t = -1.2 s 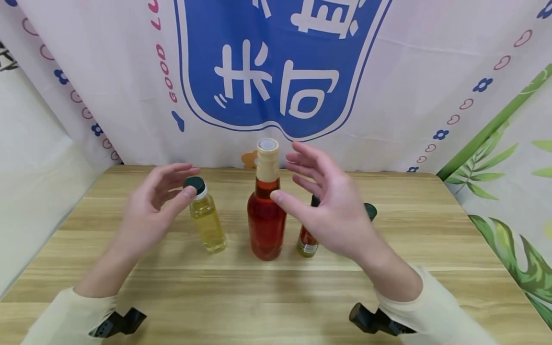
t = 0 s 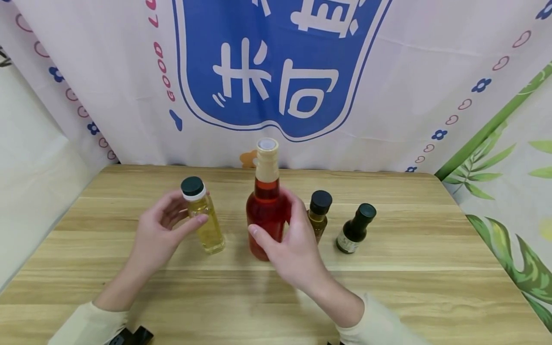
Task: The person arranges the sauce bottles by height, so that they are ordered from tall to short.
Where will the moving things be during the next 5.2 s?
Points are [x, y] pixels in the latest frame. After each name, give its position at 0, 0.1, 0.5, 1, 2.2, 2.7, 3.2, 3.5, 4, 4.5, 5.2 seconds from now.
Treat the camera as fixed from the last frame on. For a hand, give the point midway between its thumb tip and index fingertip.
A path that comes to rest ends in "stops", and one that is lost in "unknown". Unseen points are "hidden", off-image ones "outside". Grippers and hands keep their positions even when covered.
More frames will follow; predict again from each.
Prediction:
tall red bottle with cream cap: [267, 211] [266, 211] [267, 211] [267, 211] [266, 211] [266, 211] [263, 211] [263, 210] [257, 201] [241, 174] [223, 154]
right hand: [257, 205] [258, 207] [258, 209] [258, 209] [256, 210] [255, 210] [252, 211] [251, 211] [245, 203] [231, 176] [215, 156]

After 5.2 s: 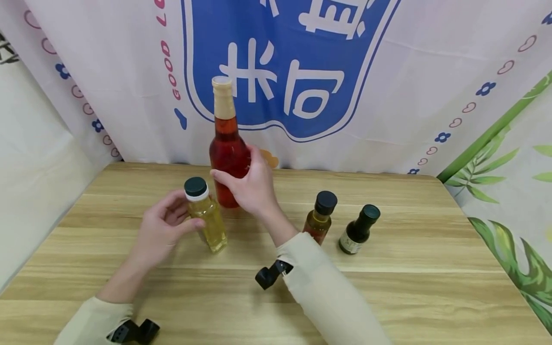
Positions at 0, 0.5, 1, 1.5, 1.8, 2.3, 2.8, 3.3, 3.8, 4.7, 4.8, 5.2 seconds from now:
right hand: [220, 155] [220, 154] [219, 155] [218, 154] [219, 154] [219, 154] [219, 155] [219, 155] [219, 155] [225, 134] [225, 130] [235, 114]

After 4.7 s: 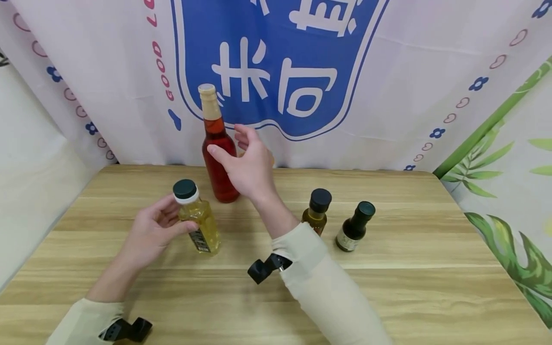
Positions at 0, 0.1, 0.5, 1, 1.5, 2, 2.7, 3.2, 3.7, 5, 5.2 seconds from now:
yellow oil bottle with green cap and white collar: [198, 218] [198, 218] [198, 219] [198, 219] [198, 219] [197, 219] [197, 220] [197, 220] [198, 220] [245, 173] [253, 166]
left hand: [190, 208] [190, 209] [191, 208] [190, 208] [191, 208] [190, 209] [189, 210] [190, 211] [191, 212] [237, 162] [246, 156]
right hand: [218, 134] [218, 130] [226, 113] [283, 125] [310, 194] [301, 220] stops

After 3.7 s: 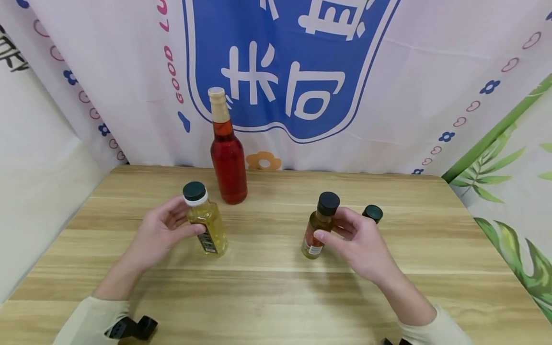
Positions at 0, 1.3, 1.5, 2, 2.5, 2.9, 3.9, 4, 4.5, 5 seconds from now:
yellow oil bottle with green cap and white collar: [206, 220] [253, 174] [261, 168] [268, 163] [272, 168] stops
left hand: [199, 212] [245, 163] [254, 158] [262, 152] [266, 156] [267, 158] [266, 158] stops

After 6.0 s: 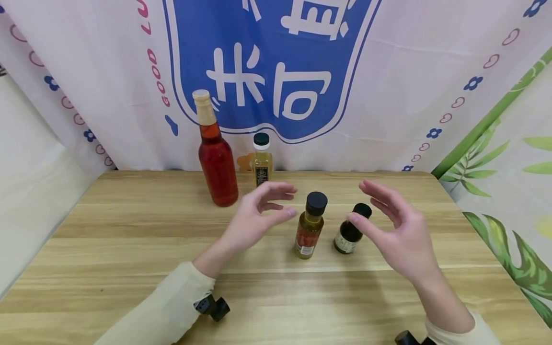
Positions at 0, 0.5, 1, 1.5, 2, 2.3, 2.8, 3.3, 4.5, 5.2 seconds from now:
olive bottle with black cap and red label: [310, 227] [310, 227] [310, 226] [310, 226] [310, 227] [310, 226] [304, 200] [302, 180] [300, 175] [301, 176]
left hand: [287, 197] [308, 216] [308, 219] [306, 220] [305, 221] [305, 220] [300, 192] [297, 172] stops
right hand: [348, 199] [343, 220] [344, 222] stops

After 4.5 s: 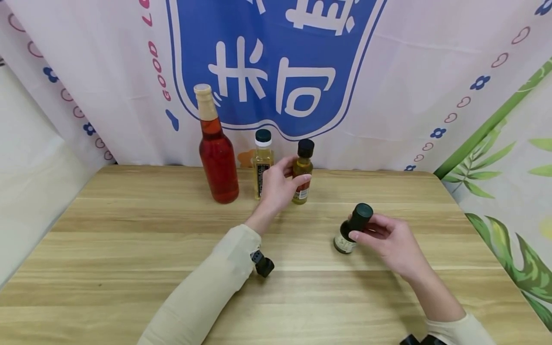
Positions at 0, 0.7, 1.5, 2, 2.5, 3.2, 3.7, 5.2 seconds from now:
small dark bottle with green cap and white label: hidden [352, 230] [351, 230] [352, 231] [351, 230] [355, 214] [351, 188] [339, 186]

